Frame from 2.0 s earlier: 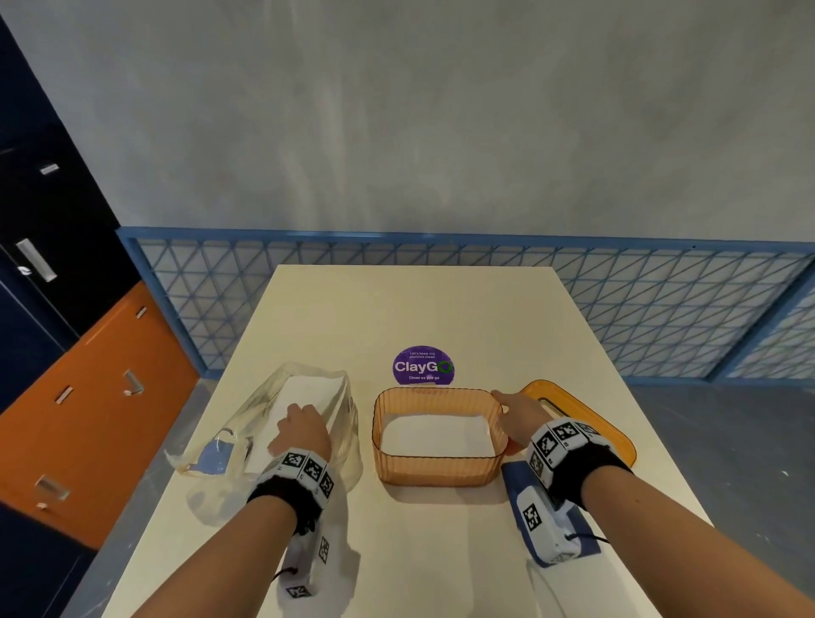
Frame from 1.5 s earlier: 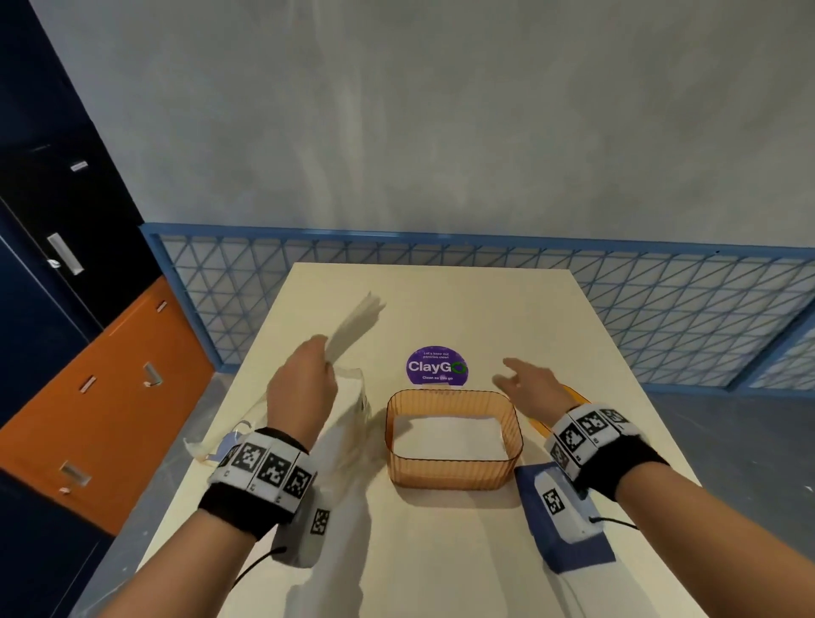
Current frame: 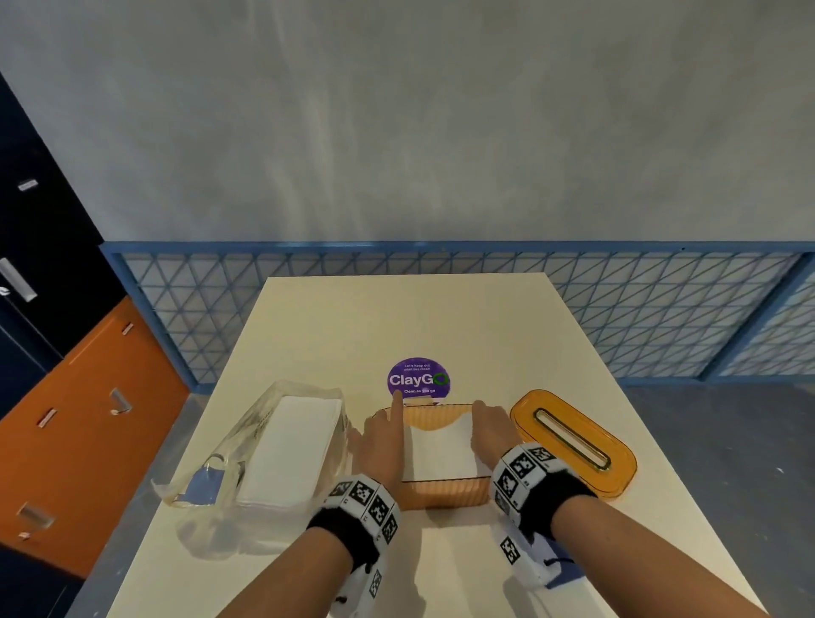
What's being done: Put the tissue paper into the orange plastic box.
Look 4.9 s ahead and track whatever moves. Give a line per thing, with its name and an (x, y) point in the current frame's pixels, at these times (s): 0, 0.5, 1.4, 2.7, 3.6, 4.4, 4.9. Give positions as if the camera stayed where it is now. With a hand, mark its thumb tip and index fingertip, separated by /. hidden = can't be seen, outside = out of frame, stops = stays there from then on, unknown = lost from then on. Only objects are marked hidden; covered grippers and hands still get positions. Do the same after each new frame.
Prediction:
white tissue bunch: (292, 449) (292, 449) (292, 449) (425, 387) (437, 438) (433, 447) (433, 448)
left hand: (385, 438)/(394, 388) (422, 465)/(411, 443) (332, 444)/(303, 426) (393, 426)/(407, 399) (383, 425)/(364, 379) (404, 452)/(412, 430) (369, 395)/(375, 378)
right hand: (481, 429)/(475, 422) (462, 456)/(456, 445) (494, 437)/(492, 419) (426, 358)/(419, 377) (480, 418)/(484, 389) (456, 444)/(451, 439) (484, 398)/(473, 378)

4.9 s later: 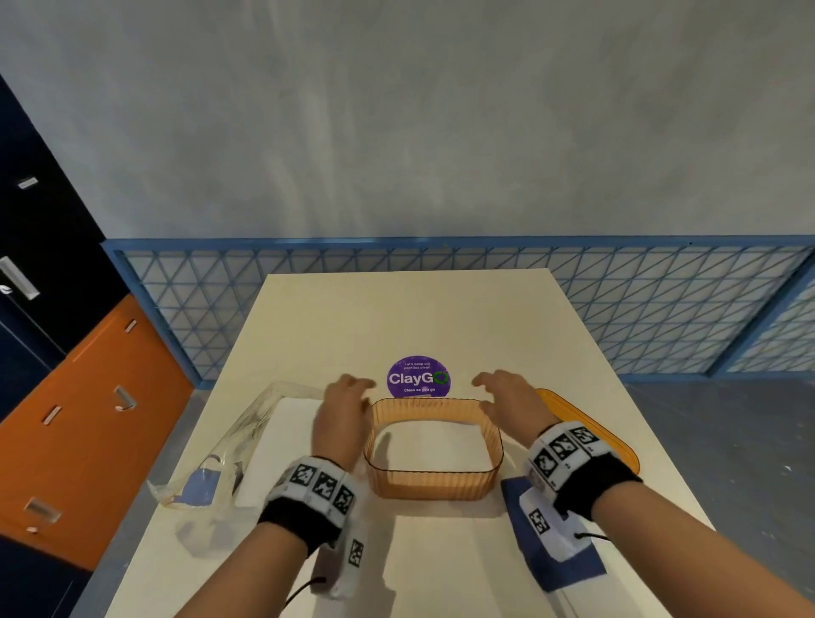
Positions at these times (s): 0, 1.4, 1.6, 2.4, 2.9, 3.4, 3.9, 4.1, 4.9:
white tissue bunch: (283, 447) (315, 366) (393, 360) (425, 386) (433, 436) (433, 449) stops
white tissue bunch: hidden hidden hidden (285, 451) (285, 451) (285, 451) (285, 451) (285, 451) (294, 424)
left hand: (365, 396)/(373, 378) (291, 395)/(296, 387) (351, 394)/(369, 367) (377, 404)/(361, 382) (384, 434)/(376, 389) (410, 459)/(425, 435) (407, 409)/(417, 394) (329, 401)/(331, 386) (310, 432)/(301, 440)
right hand: (483, 399)/(473, 378) (471, 390)/(479, 376) (434, 328)/(416, 370) (469, 372)/(456, 365) (476, 423)/(477, 414) (441, 444)/(427, 432) (455, 420)/(442, 406) (486, 404)/(479, 376) (495, 426)/(490, 392)

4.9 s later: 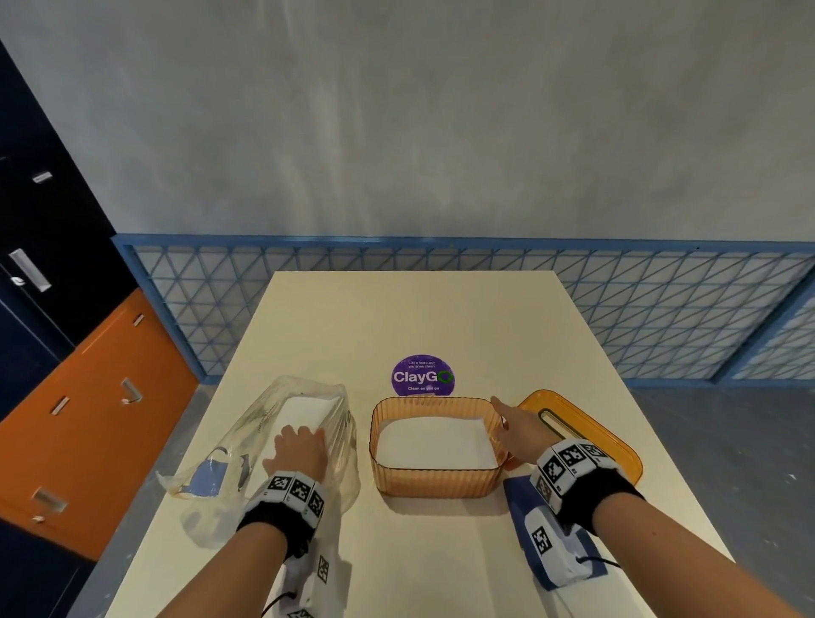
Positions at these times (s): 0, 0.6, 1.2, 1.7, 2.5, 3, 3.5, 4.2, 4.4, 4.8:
white tissue bunch: (301, 418) (316, 376) (447, 389) (439, 402) (438, 440) stops
white tissue bunch: hidden hidden (295, 444) (295, 444) (295, 444) (295, 444) (295, 444) (307, 419) (307, 392) (414, 382)
left hand: (315, 427)/(306, 435) (282, 404)/(284, 396) (391, 405)/(378, 374) (386, 405)/(371, 379) (424, 449)/(437, 427) (418, 423)/(418, 407) (338, 444)/(308, 434) (306, 442)/(307, 429) (283, 422)/(286, 416) (369, 414)/(392, 380)
right hand: (499, 425)/(495, 391) (489, 407)/(494, 375) (458, 368)/(448, 358) (465, 381)/(466, 368) (462, 445)/(444, 418) (462, 423)/(452, 415) (504, 426)/(486, 389) (503, 431)/(491, 392) (503, 427)/(491, 393) (438, 330)/(422, 366)

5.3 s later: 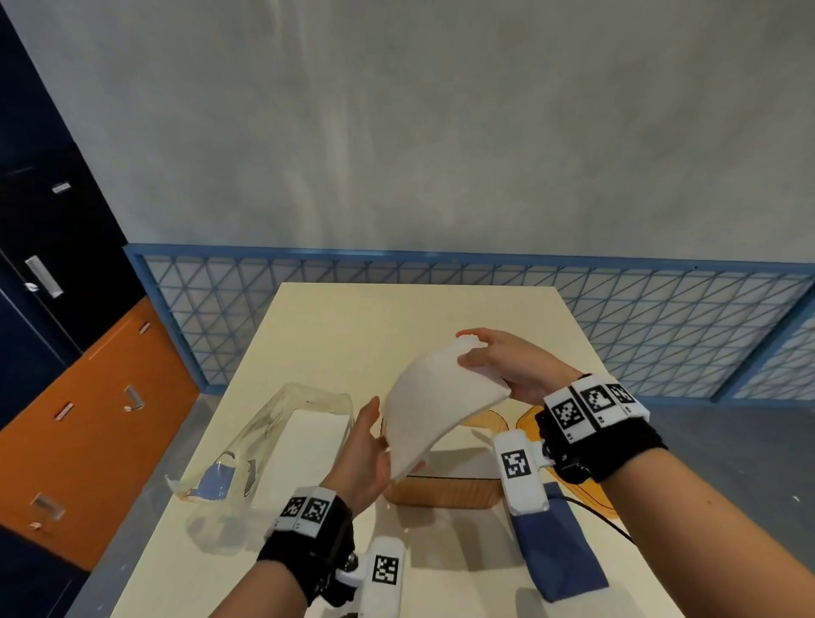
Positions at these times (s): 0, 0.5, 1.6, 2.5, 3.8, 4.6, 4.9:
white tissue bunch: (434, 398) (442, 428) (446, 451) (442, 451) (442, 451) (442, 451) hidden
white tissue bunch: (303, 456) (303, 456) (303, 456) (303, 456) (330, 344) (446, 391) (450, 441)
left hand: (383, 400)/(403, 407) (398, 414)/(371, 376) (411, 461)/(435, 432) (344, 461)/(317, 442) (313, 375)/(311, 387) (395, 384)/(381, 375) (398, 424)/(387, 378)
right hand: (460, 360)/(454, 341) (484, 407)/(494, 369) (480, 466)/(455, 430) (497, 432)/(489, 394) (448, 357)/(444, 373) (480, 380)/(474, 373) (488, 434)/(498, 400)

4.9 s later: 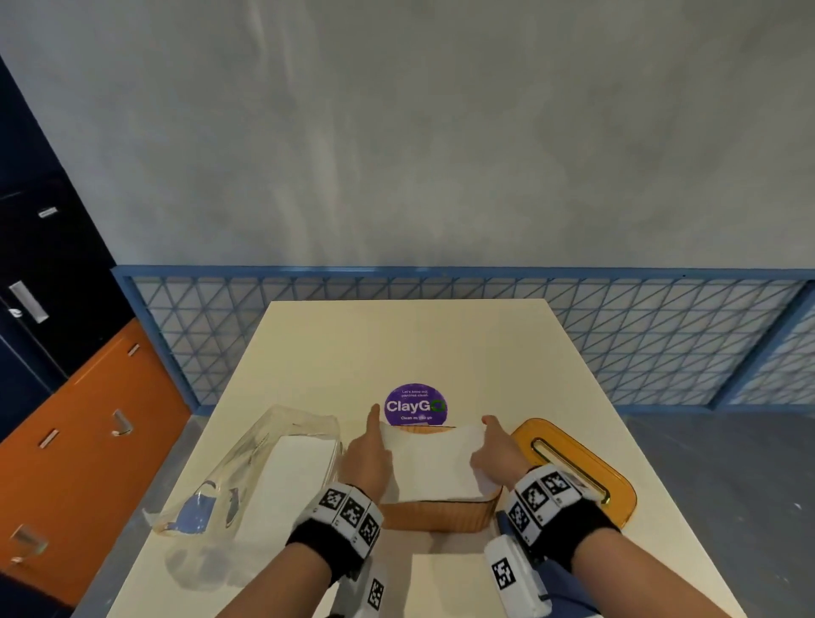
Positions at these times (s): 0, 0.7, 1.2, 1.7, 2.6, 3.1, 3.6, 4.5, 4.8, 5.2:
white tissue bunch: (287, 484) (287, 484) (287, 484) (287, 484) (292, 456) (303, 420) (397, 393) (428, 410) (434, 412) (440, 415)
left hand: (384, 447)/(372, 400) (373, 479)/(402, 450) (385, 493)/(411, 443) (378, 438)/(386, 420) (301, 484)/(295, 479) (286, 450)/(287, 457) (391, 446)/(400, 410) (379, 392)/(384, 388) (388, 397)/(392, 393) (392, 393)/(397, 392)
right hand: (477, 455)/(486, 418) (468, 489)/(434, 450) (480, 482)/(451, 444) (473, 453)/(461, 416) (493, 454)/(491, 419) (489, 443)/(490, 410) (407, 367)/(399, 380) (462, 410)/(487, 368) (465, 414)/(469, 384) (469, 424)/(468, 392)

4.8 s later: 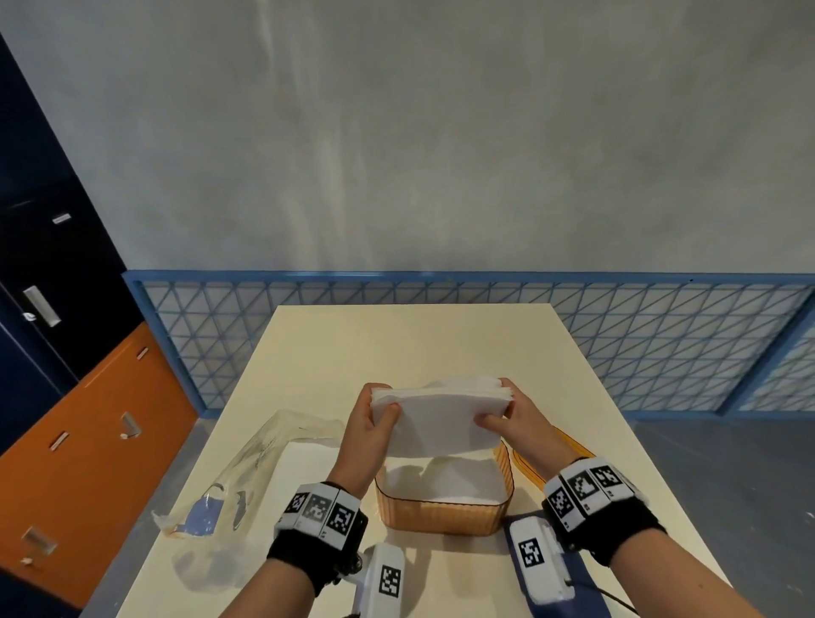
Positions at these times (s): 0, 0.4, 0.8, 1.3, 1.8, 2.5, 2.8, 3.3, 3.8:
white tissue bunch: (441, 417) (446, 420) (445, 450) (447, 465) (442, 471) stops
white tissue bunch: (299, 471) (299, 471) (299, 471) (299, 471) (299, 471) (299, 471) (299, 471) (305, 450) (309, 448)
left hand: (395, 401)/(398, 397) (398, 397)/(404, 396) (401, 445)/(399, 423) (397, 448)/(387, 419) (406, 480)/(432, 448) (342, 428)/(343, 408) (327, 484)/(295, 484) (313, 484)/(297, 474) (318, 487)/(312, 475)
right hand: (471, 418)/(474, 389) (475, 429)/(474, 397) (483, 446)/(481, 432) (481, 454)/(488, 439) (474, 486)/(448, 450) (489, 436)/(477, 410) (501, 451)/(496, 423) stops

